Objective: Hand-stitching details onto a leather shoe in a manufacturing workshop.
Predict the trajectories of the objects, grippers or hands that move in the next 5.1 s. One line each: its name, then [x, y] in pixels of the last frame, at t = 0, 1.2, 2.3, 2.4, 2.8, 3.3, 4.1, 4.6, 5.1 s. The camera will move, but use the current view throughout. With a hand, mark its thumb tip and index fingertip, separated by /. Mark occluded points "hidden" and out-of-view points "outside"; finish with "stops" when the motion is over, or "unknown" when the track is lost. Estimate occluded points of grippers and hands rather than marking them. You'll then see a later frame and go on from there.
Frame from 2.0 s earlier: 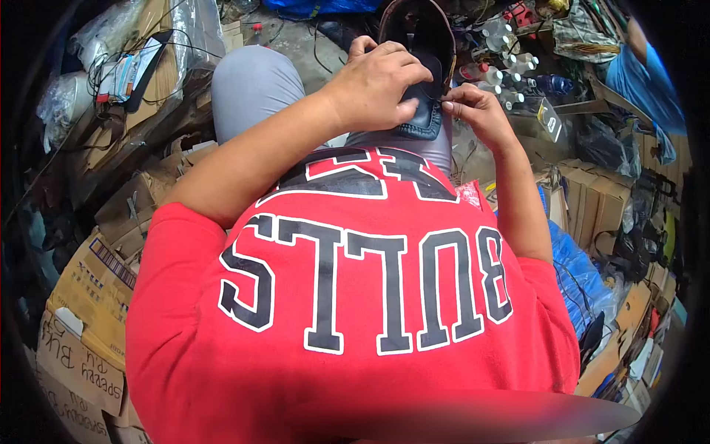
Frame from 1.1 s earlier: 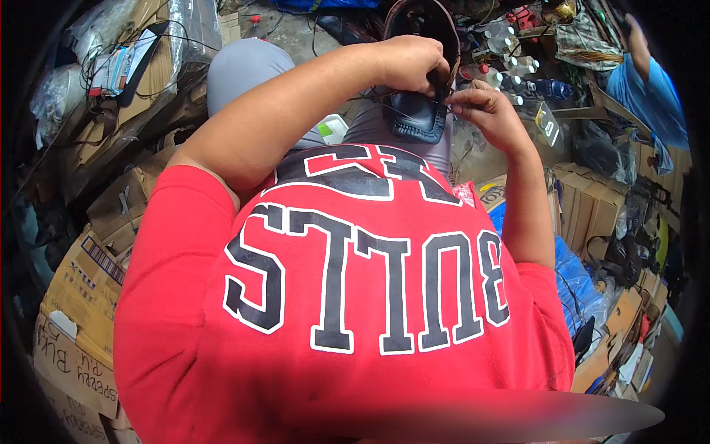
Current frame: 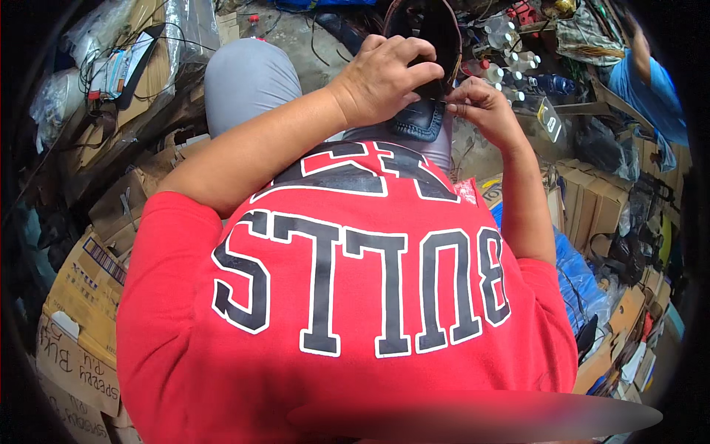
black and brown leather shoe: [425, 69] [415, 68] [413, 68] [413, 68] [411, 67] [410, 67] [411, 75] stops
needle with black thread: [443, 102] [430, 102] [430, 102] [430, 102] [428, 101] [427, 101] [437, 104] [440, 108] [445, 107]
left hand: [412, 98]/[442, 76] [410, 117]/[419, 91] [406, 106]/[415, 96] [405, 105]/[413, 96] [403, 108]/[409, 94] [408, 117]/[413, 94] [422, 82]/[438, 61] [424, 101]/[436, 96] [430, 100]/[443, 94]
right hand: [449, 110]/[445, 99] [442, 116]/[432, 102] [447, 117]/[432, 102] [449, 118]/[433, 102] [451, 121]/[430, 103] [451, 116]/[433, 104] [452, 114]/[441, 106] [458, 119]/[446, 111] [452, 110]/[447, 106]

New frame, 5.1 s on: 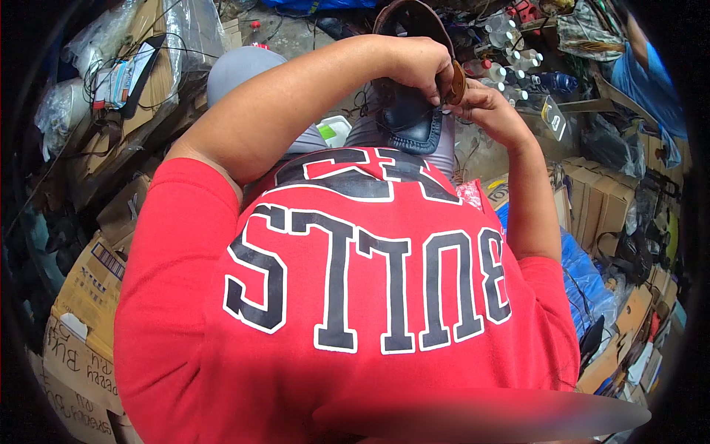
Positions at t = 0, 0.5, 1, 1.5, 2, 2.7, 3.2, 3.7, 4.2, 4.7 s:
left hand: [430, 103]/[443, 96] [426, 104]/[440, 96] [427, 102]/[440, 97] [421, 90]/[435, 83] [422, 97]/[433, 91] [430, 99]/[433, 92] [421, 95]/[431, 95] [417, 93]/[432, 95] [415, 93]/[431, 95] [415, 91]/[427, 90]

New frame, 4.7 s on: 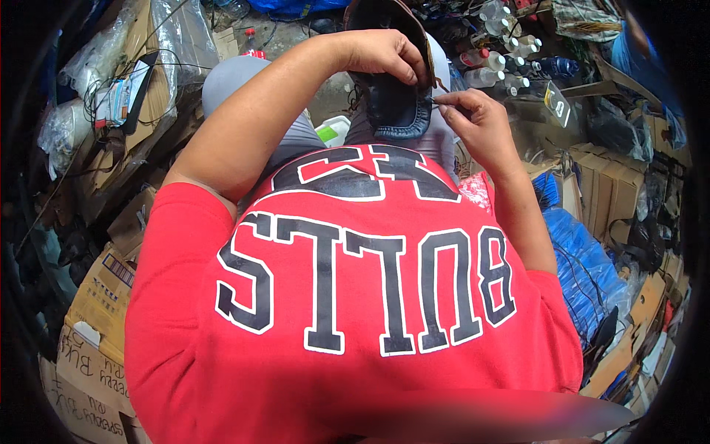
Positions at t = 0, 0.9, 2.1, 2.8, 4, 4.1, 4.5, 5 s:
black and brown leather shoe: [393, 75] [385, 78] [387, 78] [400, 80] [402, 80] [402, 79] [399, 77] [370, 62]
left hand: [408, 85]/[422, 84] [385, 115]/[411, 94] [410, 96]/[417, 88] [415, 89]/[426, 79] [416, 91]/[427, 81] [414, 89]/[425, 80] [412, 91]/[427, 82] [385, 89]/[387, 83]
right hand: [444, 111]/[440, 100] [441, 115]/[437, 106] [436, 113]/[433, 104] [448, 103]/[441, 97] [438, 107]/[432, 99] [440, 108]/[436, 100] [428, 100]/[435, 96] [395, 108]/[408, 44]

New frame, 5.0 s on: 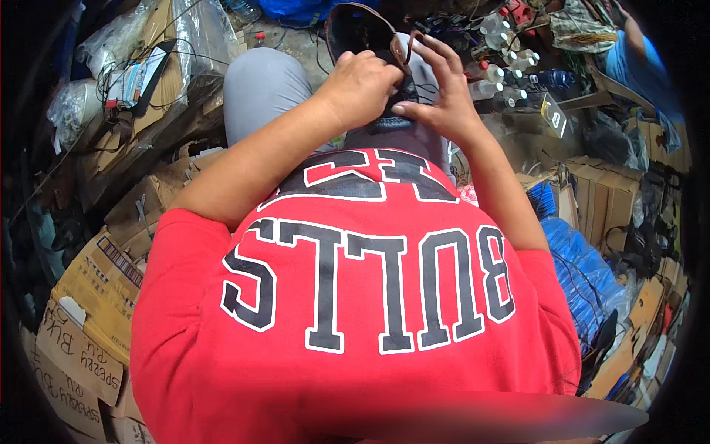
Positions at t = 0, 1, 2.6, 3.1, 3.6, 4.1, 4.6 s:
black and brown leather shoe: [377, 64] [381, 68] [354, 69] [361, 67] [357, 63] [352, 64] [357, 70]
needle with black thread: hidden hidden hidden [355, 94] [368, 86] [340, 101] [349, 103]
left hand: [389, 91]/[392, 85] [384, 100]/[381, 96] unknown
right hand: [399, 108]/[413, 48] [401, 100]/[408, 50] [376, 89]/[380, 46] [367, 69]/[381, 48] [374, 65]/[381, 50] [392, 59]/[391, 70] [392, 73]/[390, 35]

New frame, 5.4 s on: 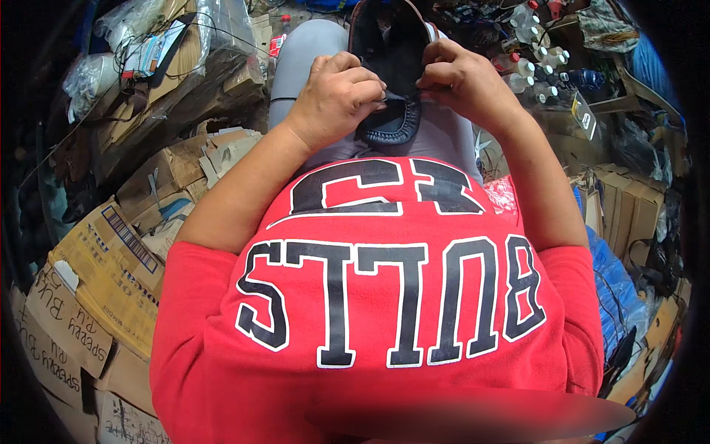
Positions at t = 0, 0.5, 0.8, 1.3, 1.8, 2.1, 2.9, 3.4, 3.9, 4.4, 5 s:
needle with black thread: [393, 99] [391, 97] [397, 88] [394, 94] [373, 96] [381, 97] [399, 101] [398, 104] [394, 105] [395, 106] [373, 106]
left hand: [375, 107]/[377, 96] [372, 105]/[376, 91] [385, 87]/[392, 64] [375, 95]/[372, 88] [345, 96]/[354, 74] [382, 86]/[406, 69] [377, 102]/[382, 99] [378, 104]/[386, 101] [370, 112]/[379, 110] [374, 112]/[380, 110] [331, 105]/[334, 81]
right hand: [429, 92]/[424, 82] [435, 99]/[430, 86] [434, 98]/[428, 83] [432, 98]/[426, 83] [437, 95]/[421, 84] [430, 92]/[422, 78] [428, 91]/[427, 80] [415, 99]/[411, 94] [415, 93]/[412, 89] [418, 99]/[413, 91] [419, 91]/[418, 83]

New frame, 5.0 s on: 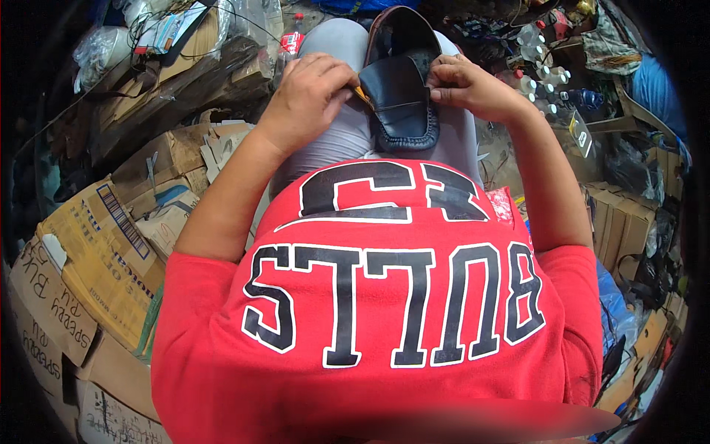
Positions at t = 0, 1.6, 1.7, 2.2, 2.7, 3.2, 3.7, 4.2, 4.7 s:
needle with black thread: [388, 107] hidden [314, 106] [408, 100] [415, 103] [418, 107] [417, 107] [418, 113] [411, 114]
right hand: [432, 97]/[431, 89] [425, 100]/[426, 90] [425, 100]/[425, 91] [431, 103]/[433, 94] [436, 100]/[440, 104] [436, 112]/[439, 101] [430, 120]/[428, 92] [423, 119]/[421, 90] [430, 111]/[425, 102]

